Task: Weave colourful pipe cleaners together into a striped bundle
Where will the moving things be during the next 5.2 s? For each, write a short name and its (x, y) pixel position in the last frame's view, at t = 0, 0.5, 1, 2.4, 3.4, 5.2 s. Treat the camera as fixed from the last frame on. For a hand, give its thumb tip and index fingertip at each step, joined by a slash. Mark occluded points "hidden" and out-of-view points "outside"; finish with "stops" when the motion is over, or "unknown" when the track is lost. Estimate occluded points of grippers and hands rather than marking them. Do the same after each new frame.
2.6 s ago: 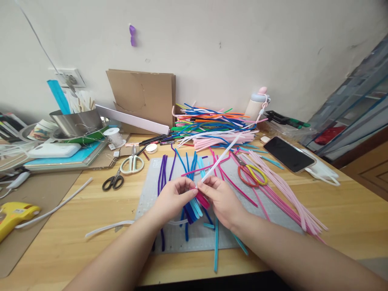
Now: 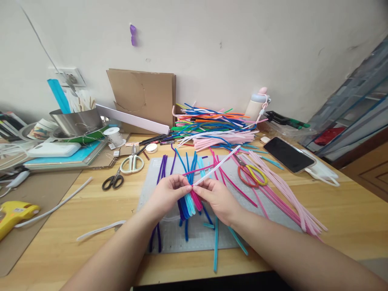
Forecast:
striped woven pipe cleaner bundle with white stems: (189, 203) (197, 180) (199, 175) (198, 172) (188, 189) (183, 190)
scissors with red and yellow handles: (250, 173) (250, 173) (250, 173) (250, 173) (250, 173) (277, 175)
left hand: (194, 187)/(189, 188) (188, 184)/(184, 201) (194, 180)/(188, 177) (192, 180)/(187, 181) (190, 184)/(193, 186) (188, 183)/(191, 186)
right hand: (192, 187)/(193, 189) (208, 169)/(210, 170) (210, 169)/(212, 170) (196, 179)/(192, 175) (205, 203)/(199, 194) (279, 181)/(279, 180)

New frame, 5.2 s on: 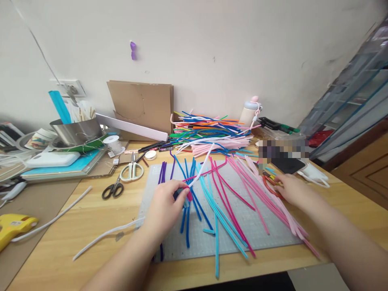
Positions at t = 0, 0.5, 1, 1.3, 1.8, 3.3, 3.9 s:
long pink pipe cleaner strands: (256, 206) (254, 204) (256, 179) (230, 161) (200, 190) (250, 219) (198, 190)
left hand: (189, 190)/(192, 193) (188, 189)/(190, 191) (187, 190)/(190, 188) (185, 184)/(185, 185) (182, 180)/(182, 177) (192, 192)/(193, 186) (191, 190)/(191, 186)
right hand: (275, 184)/(275, 184) (237, 173)/(244, 177) (248, 155)/(248, 146) (231, 172)/(227, 174) (210, 193)/(210, 200) (191, 203)/(194, 207) (195, 194)/(198, 199)

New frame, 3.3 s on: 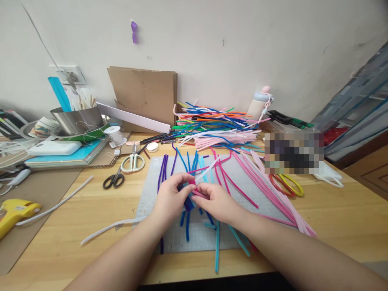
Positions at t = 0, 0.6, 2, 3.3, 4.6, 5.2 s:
long pink pipe cleaner strands: (255, 216) (199, 183) hidden hidden (261, 217) (274, 222)
left hand: (193, 185)/(195, 180) (192, 183)/(192, 180) (194, 185)/(195, 186) (194, 190)/(194, 193) (197, 185)/(195, 184) (197, 184)/(194, 186)
right hand: (191, 197)/(195, 200) (196, 187)/(199, 193) (205, 185)/(203, 182) (205, 187)/(202, 188) (198, 186)/(200, 193) (195, 189)/(194, 187)

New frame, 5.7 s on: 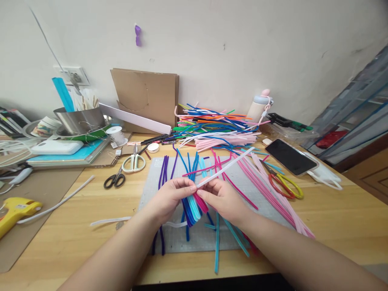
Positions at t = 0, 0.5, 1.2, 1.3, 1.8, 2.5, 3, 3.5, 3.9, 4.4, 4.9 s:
striped woven pipe cleaner bundle with white stems: (194, 207) (194, 207) (190, 199) (189, 195) (190, 195) (191, 199) (192, 200) (192, 202) (194, 206) (194, 206) (198, 208)
long pink pipe cleaner strands: hidden hidden (195, 173) (195, 170) (190, 164) (191, 151) (178, 146) (180, 139) (183, 159) (168, 153) (152, 158)
left hand: (198, 188)/(195, 189) (198, 190)/(195, 191) (192, 181)/(188, 184) (190, 179)/(186, 182) (197, 192)/(200, 195) (197, 189)/(192, 188) (196, 189)/(188, 187) (199, 187)/(192, 184) (199, 187)/(197, 187) (200, 189)/(197, 186) (200, 190)/(199, 189)
right hand: (196, 191)/(194, 189) (197, 195)/(195, 194) (206, 185)/(207, 182) (206, 188)/(204, 190) (200, 189)/(199, 191) (201, 189)/(199, 190) (199, 191)/(197, 194) (198, 189)/(198, 190) (197, 188)/(198, 190) (196, 189)/(197, 189) (199, 190)/(201, 189)

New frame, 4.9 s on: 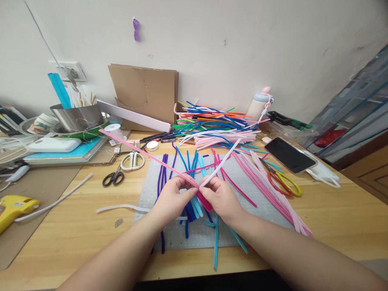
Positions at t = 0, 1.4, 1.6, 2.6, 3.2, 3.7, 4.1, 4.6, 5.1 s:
striped woven pipe cleaner bundle with white stems: (197, 206) (196, 204) (193, 204) (186, 198) (186, 196) (185, 194) (186, 191) (186, 192) (185, 195)
long pink pipe cleaner strands: (150, 156) (174, 236) (185, 239) (189, 241) (203, 239) (213, 234) (213, 229) (221, 230) (229, 232)
left hand: (199, 188)/(198, 186) (198, 183)/(195, 183) (200, 185)/(195, 187) (194, 184)/(192, 186) (191, 177)/(187, 182) (189, 176)/(186, 181) (187, 173)/(189, 175) (188, 175)/(185, 180) (188, 176)/(185, 180)
right hand: (198, 187)/(200, 187) (195, 185)/(197, 185) (194, 187)/(198, 186) (189, 198)/(189, 213) (195, 199)/(199, 211) (196, 200)/(200, 209) (197, 186)/(202, 194) (195, 189)/(198, 188) (194, 191)/(202, 192)

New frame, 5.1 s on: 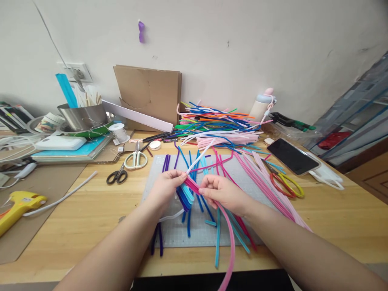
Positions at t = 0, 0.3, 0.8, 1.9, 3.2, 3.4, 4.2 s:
striped woven pipe cleaner bundle with white stems: (187, 193) (189, 190) (190, 191) (188, 190) (183, 180) (188, 183) (193, 178)
long pink pipe cleaner strands: (231, 230) (226, 229) (228, 230) (223, 230) (221, 215) (225, 215) (225, 226)
left hand: (190, 175)/(187, 179) (190, 171)/(189, 177) (193, 174)/(189, 177) (190, 173)/(186, 178) (183, 166)/(180, 166) (187, 169)/(181, 168) (204, 168)/(202, 167)
right hand: (197, 189)/(204, 191) (196, 186)/(201, 189) (196, 188)/(203, 191) (196, 190)/(200, 191) (197, 181)/(193, 178) (198, 182)/(188, 172) (205, 183)/(195, 175)

